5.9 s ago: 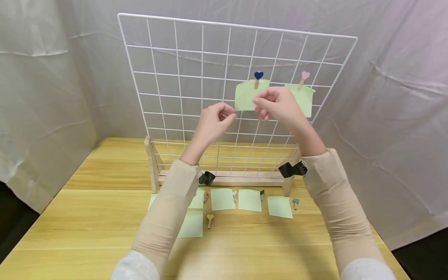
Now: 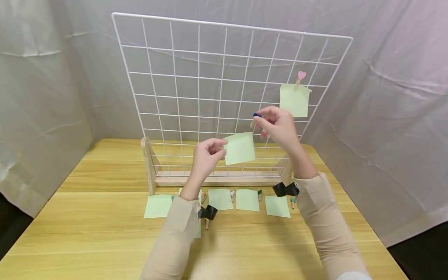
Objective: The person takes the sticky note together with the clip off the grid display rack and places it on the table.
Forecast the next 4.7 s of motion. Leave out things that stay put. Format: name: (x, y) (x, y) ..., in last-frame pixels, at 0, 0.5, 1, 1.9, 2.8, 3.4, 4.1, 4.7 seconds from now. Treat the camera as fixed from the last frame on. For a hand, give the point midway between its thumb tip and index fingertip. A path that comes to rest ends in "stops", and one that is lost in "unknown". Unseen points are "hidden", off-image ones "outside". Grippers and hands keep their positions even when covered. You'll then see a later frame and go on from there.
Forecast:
light green sticky note: (239, 149) (235, 162) (231, 168) (230, 181) (227, 204) (226, 214) (226, 221) (228, 226)
blue heart wooden clip: (255, 119) (254, 132) (250, 149) (246, 170) (248, 184) (245, 198) (242, 213) (244, 217)
left hand: (227, 147) (223, 160) (220, 165) (219, 177) (219, 194) (220, 202) (220, 210) (220, 212)
right hand: (256, 117) (255, 130) (252, 146) (248, 169) (250, 183) (246, 197) (243, 211) (244, 214)

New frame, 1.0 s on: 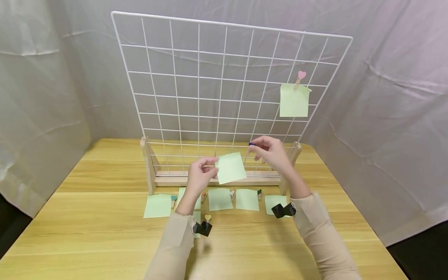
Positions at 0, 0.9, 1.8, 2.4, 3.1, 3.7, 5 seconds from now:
light green sticky note: (231, 168) (230, 181) (227, 204) (226, 214) (225, 220) (228, 226) (229, 226)
blue heart wooden clip: (250, 149) (246, 169) (248, 184) (245, 198) (242, 212) (244, 217) (244, 219)
left hand: (220, 165) (219, 177) (219, 194) (220, 201) (220, 210) (220, 212) (223, 204)
right hand: (252, 146) (247, 169) (249, 183) (245, 197) (243, 211) stops

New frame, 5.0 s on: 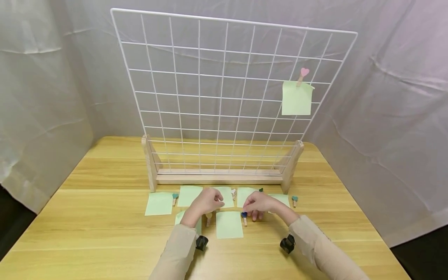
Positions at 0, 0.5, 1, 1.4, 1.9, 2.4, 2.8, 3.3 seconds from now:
left hand: (224, 203) (228, 193) (236, 181) (242, 170) (248, 157) (258, 141) (267, 129) (278, 114)
right hand: (245, 211) (250, 200) (263, 179) (281, 155) (297, 134) (309, 116) (313, 112) (316, 96)

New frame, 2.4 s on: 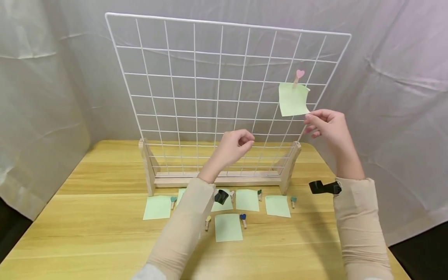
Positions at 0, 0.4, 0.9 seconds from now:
left hand: (255, 143) (264, 130) (274, 116)
right hand: (305, 117) (310, 113) (312, 97)

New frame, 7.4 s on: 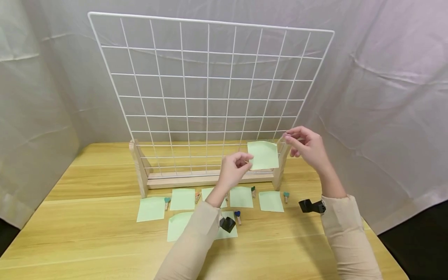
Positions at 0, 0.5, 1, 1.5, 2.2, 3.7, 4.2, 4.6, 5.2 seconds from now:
light green sticky note: (263, 155) (264, 166) (265, 176) (266, 185) (263, 200) (260, 222) (263, 224) stops
pink heart wooden clip: (283, 138) (281, 150) (282, 161) (281, 174) (280, 188) (277, 216) (279, 220) stops
left hand: (253, 161) (255, 171) (255, 181) (256, 190) (254, 203) (253, 221) (254, 227) stops
right hand: (286, 137) (284, 150) (284, 161) (282, 173) (283, 187) (280, 212) stops

